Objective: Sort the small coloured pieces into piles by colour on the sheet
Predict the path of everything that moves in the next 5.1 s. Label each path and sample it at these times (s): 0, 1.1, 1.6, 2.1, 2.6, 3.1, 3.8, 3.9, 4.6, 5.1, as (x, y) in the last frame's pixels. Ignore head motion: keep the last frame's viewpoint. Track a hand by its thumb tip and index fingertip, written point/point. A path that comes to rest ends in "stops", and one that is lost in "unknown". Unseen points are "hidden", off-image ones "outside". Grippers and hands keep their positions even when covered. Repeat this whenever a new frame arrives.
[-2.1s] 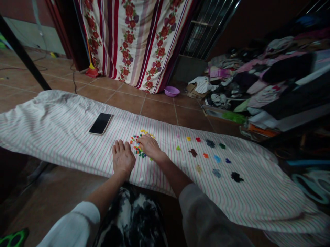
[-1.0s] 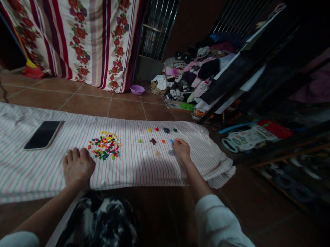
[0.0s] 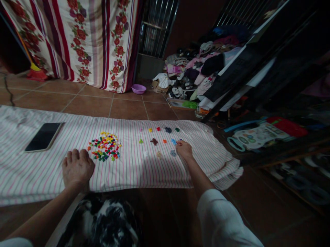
small white piece: hidden hidden hidden hidden hidden (108, 143) (108, 140) (113, 139) (143, 144) (143, 150)
right hand: (179, 146)/(175, 143) (174, 140)/(172, 138) (119, 148)/(113, 149) (114, 144)/(109, 144) (110, 147)/(109, 148) (108, 146)/(108, 148) (111, 146)/(108, 145) (114, 146)/(111, 144) (145, 146)/(141, 145) (147, 152)/(142, 151)

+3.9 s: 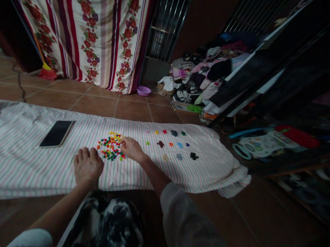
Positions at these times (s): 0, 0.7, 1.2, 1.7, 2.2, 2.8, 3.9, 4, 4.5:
small white piece: (121, 140) (150, 146) (150, 152) (148, 154) (148, 154) hidden hidden hidden hidden
small white piece: hidden hidden hidden hidden hidden hidden (131, 139) (135, 139) (152, 152)
right hand: (123, 147)/(119, 145) (153, 149)/(148, 147) (154, 154)/(148, 153) (151, 158)/(147, 157) (149, 156)/(145, 154) (129, 143)/(125, 143) (133, 140)/(130, 138) (139, 140)/(135, 138) (156, 153)/(151, 152)

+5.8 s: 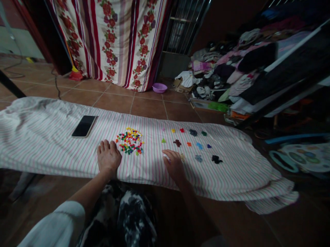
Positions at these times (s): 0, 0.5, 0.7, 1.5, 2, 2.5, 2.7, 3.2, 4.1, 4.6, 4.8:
small white piece: hidden hidden hidden (141, 134) (161, 142) (163, 151) (163, 152) hidden hidden hidden hidden
right hand: (165, 156)/(161, 152) (153, 143)/(148, 141) (145, 138)/(140, 136) (143, 138)/(141, 136) (165, 144)/(160, 142) (170, 156)/(162, 152) (167, 156)/(162, 152) (164, 155)/(162, 153) (142, 136)/(139, 134) (140, 134)/(139, 133) (141, 133)/(139, 133)

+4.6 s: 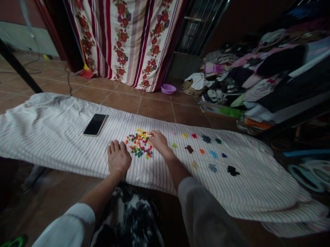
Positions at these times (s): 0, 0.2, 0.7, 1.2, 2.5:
small white piece: (149, 134) (150, 135) (156, 136) (186, 166) (178, 160)
right hand: (151, 137)/(150, 136) (151, 136)/(150, 136) (157, 138)/(156, 137) (189, 168)/(187, 166) (177, 164)/(176, 157)

